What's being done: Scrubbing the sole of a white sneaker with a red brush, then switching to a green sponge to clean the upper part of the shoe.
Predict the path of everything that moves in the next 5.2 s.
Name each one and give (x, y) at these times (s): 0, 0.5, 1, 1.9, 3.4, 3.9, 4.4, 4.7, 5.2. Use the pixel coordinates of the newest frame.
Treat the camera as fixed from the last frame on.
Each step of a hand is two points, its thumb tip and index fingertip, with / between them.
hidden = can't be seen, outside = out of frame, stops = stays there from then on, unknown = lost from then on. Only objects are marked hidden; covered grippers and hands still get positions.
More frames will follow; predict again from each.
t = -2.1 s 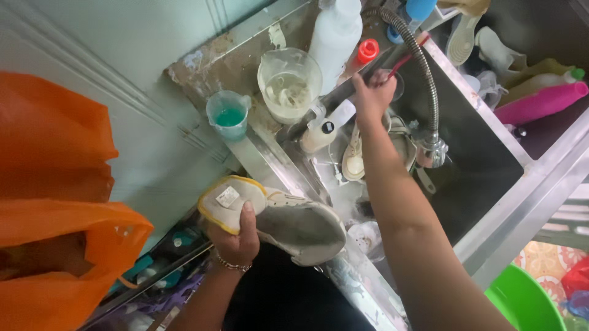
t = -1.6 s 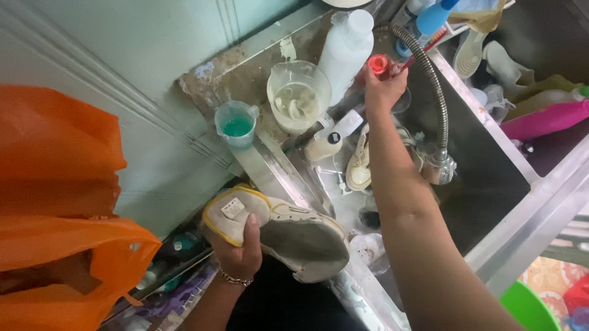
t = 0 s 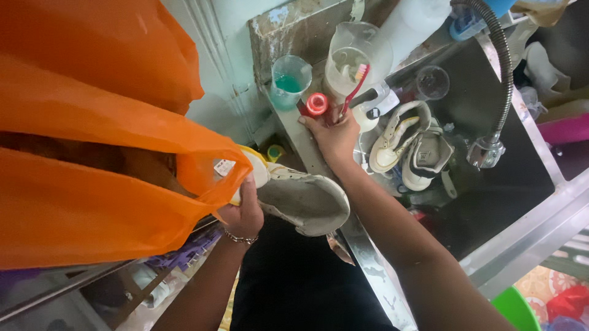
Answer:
white sneaker with yellow-edged tongue: (287, 194) (310, 185) (335, 189) (355, 185) (331, 188) (336, 180) (376, 196) (381, 205) (376, 214)
red toothbrush: (353, 91) (339, 122) (336, 104) (370, 129) (332, 101) (426, 152) (429, 230) (428, 215) (412, 220)
left hand: (246, 179)/(219, 172) (286, 175)/(270, 166) (313, 162)/(304, 151) (345, 146)/(338, 138) (302, 166)/(293, 152) (320, 166)/(294, 139) (375, 195)/(336, 149) (378, 207)/(344, 170) (368, 224)/(331, 204)
right hand: (303, 124)/(332, 118) (360, 141)/(360, 128) (356, 112)/(360, 117) (393, 143)/(389, 135) (361, 107)/(357, 114) (458, 172)/(454, 165) (448, 242)/(447, 235) (454, 241)/(446, 227) (439, 240)/(424, 227)

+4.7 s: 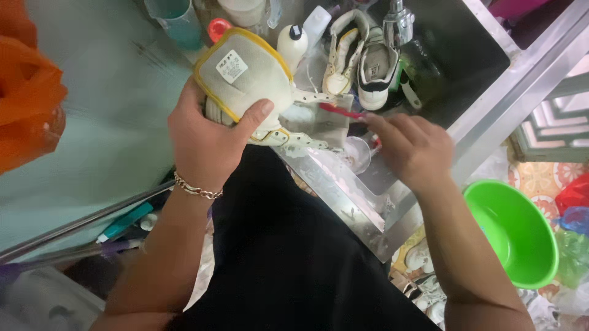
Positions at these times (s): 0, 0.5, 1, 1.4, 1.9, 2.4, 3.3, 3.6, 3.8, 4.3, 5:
white sneaker with yellow-edged tongue: (274, 106) (275, 118) (286, 128) (285, 128) (258, 119) (205, 135) (195, 125) (214, 112) (243, 110) (290, 127) (282, 124)
red toothbrush: (348, 113) (343, 126) (353, 142) (345, 150) (386, 131) (257, 31) (246, 6) (350, 64) (335, 118) (343, 129) (334, 138)
left hand: (267, 107)/(222, 77) (271, 131)/(222, 118) (276, 146)/(240, 130) (271, 148)/(236, 132) (242, 129)/(195, 121) (175, 146)/(138, 140) (173, 145)/(132, 139) (207, 129)/(157, 131) (244, 129)/(190, 129) (280, 149)/(248, 142) (268, 143)/(232, 140)
right hand: (379, 132)/(368, 120) (374, 139)/(356, 130) (358, 154)/(353, 154) (360, 167)/(354, 165) (400, 152)/(395, 148) (281, 36)/(280, 38) (268, 10)/(266, 10) (382, 75)/(380, 79) (365, 128)/(357, 127) (366, 139)/(344, 136) (347, 155)/(339, 150)

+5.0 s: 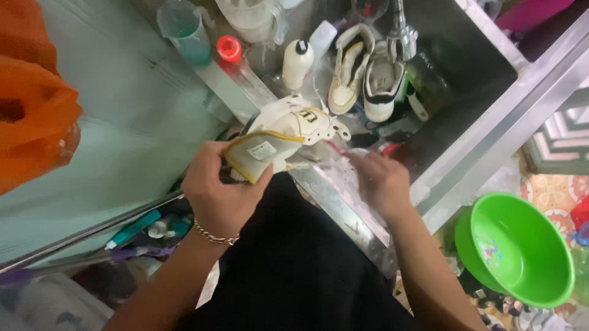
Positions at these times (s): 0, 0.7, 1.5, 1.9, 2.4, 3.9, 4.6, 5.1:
white sneaker with yellow-edged tongue: (285, 136) (212, 131) (221, 99) (259, 97) (286, 121) (340, 130) (515, 153) (526, 148)
red toothbrush: (338, 149) (247, 35) (269, 7) (349, 110) (320, 143) hidden hidden hidden
left hand: (272, 155)/(237, 152) (186, 150)/(144, 149) (195, 111)/(151, 111) (252, 109)/(207, 116) (272, 140)/(239, 147) (321, 119)/(299, 95) outside (373, 33)/outside
right hand: (351, 166)/(343, 161) (265, 38)/(272, 43) (297, 15)/(292, 15) (372, 124)/(368, 124) (337, 150)/(342, 159) (430, 167)/(413, 138) (513, 182)/(511, 184) (561, 204)/(553, 172)

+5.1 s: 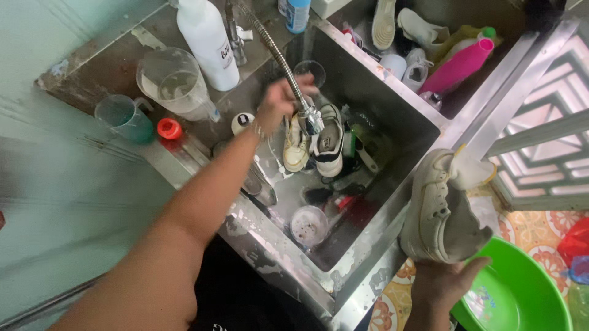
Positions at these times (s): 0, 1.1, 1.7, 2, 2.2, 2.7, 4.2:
flexible metal faucet with spray head: (311, 120) (301, 43) (296, 101) (301, 109) stops
left hand: (295, 113)/(311, 83) (309, 56)/(308, 37) (309, 113)/(298, 90) (291, 110)/(288, 78) (299, 95)/(297, 70) (308, 110)/(307, 100) (286, 120)/(293, 108)
right hand: (486, 262)/(480, 227) (414, 295)/(428, 279) (287, 83)/(286, 79) (329, 86)/(301, 92) (334, 104)/(300, 88) (325, 99)/(302, 111) (305, 109)/(289, 110)

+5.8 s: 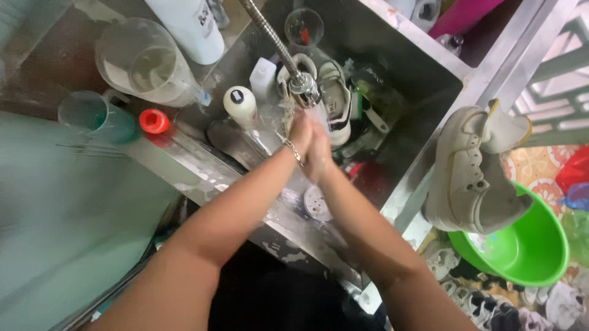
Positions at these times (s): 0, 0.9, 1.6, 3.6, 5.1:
white sneaker with black heel: (335, 101) (335, 101) (335, 101) (335, 101) (344, 76)
left hand: (318, 109)/(326, 112) (321, 111)/(329, 99) (304, 111)/(312, 113) (327, 122)/(320, 108) (234, 168)/(232, 157)
right hand: (312, 112)/(298, 112) (342, 133)/(350, 116) (312, 104)/(321, 84) (319, 119)/(304, 120) (353, 97)/(359, 77)

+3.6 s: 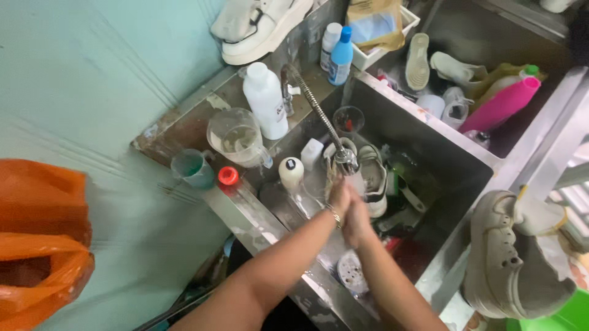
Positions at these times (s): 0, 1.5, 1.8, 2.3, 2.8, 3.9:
white sneaker with black heel: (372, 179) (379, 151) (378, 155) stops
white toothbrush: hidden hidden hidden hidden (294, 203) (312, 193)
left hand: (362, 185)/(357, 174) (279, 215)/(279, 205) (269, 207)/(269, 198) stops
right hand: (356, 185)/(342, 184) (387, 170)/(392, 154) (352, 174)/(351, 172) (303, 196)/(304, 187) (299, 213)/(298, 212) (303, 221)/(316, 195)

